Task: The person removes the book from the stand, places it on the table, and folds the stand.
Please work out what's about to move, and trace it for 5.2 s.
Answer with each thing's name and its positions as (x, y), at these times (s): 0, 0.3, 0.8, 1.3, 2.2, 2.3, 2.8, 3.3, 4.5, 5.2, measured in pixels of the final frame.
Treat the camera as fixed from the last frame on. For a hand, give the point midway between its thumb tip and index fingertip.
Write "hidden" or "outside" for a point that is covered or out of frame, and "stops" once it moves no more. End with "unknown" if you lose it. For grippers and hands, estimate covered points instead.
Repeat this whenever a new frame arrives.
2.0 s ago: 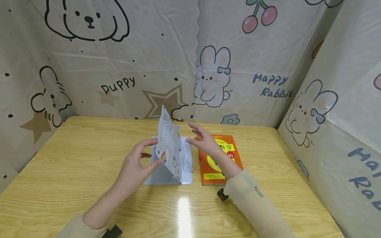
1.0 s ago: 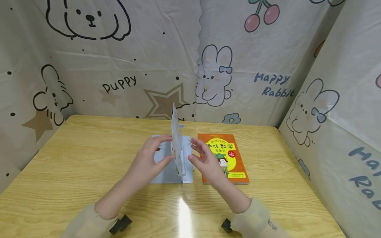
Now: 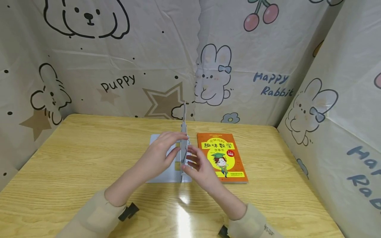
left hand: (184, 143) (185, 143) (173, 141) (166, 146) (163, 153) (163, 153) (164, 154) (163, 155) (160, 133) (167, 123)
right hand: (184, 154) (187, 152) (188, 152) (190, 153) (193, 153) (192, 153) (192, 153) (191, 153) (185, 152) (176, 153)

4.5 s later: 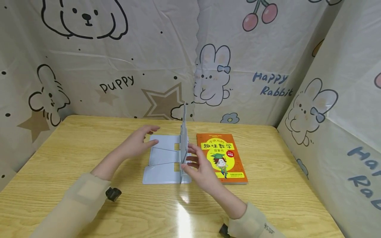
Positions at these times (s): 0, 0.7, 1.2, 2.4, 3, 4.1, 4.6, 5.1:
light blue folding book stand: (180, 152) (175, 151) (169, 149) (162, 149) (160, 150) (158, 155) stops
left hand: (159, 134) (166, 124) (166, 122) (147, 129) (140, 135) (133, 147) (133, 151) (132, 153)
right hand: (184, 153) (175, 154) (169, 155) (171, 156) (178, 152) (185, 149) (183, 150) (181, 151)

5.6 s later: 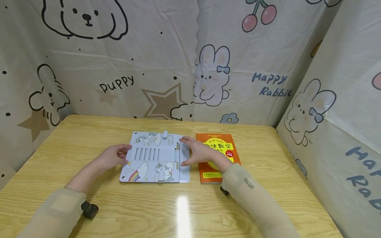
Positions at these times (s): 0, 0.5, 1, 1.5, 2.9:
left hand: (132, 153) (135, 149) (155, 153) (162, 160) (161, 165)
right hand: (180, 151) (179, 151) (177, 152) (177, 154) (165, 142)

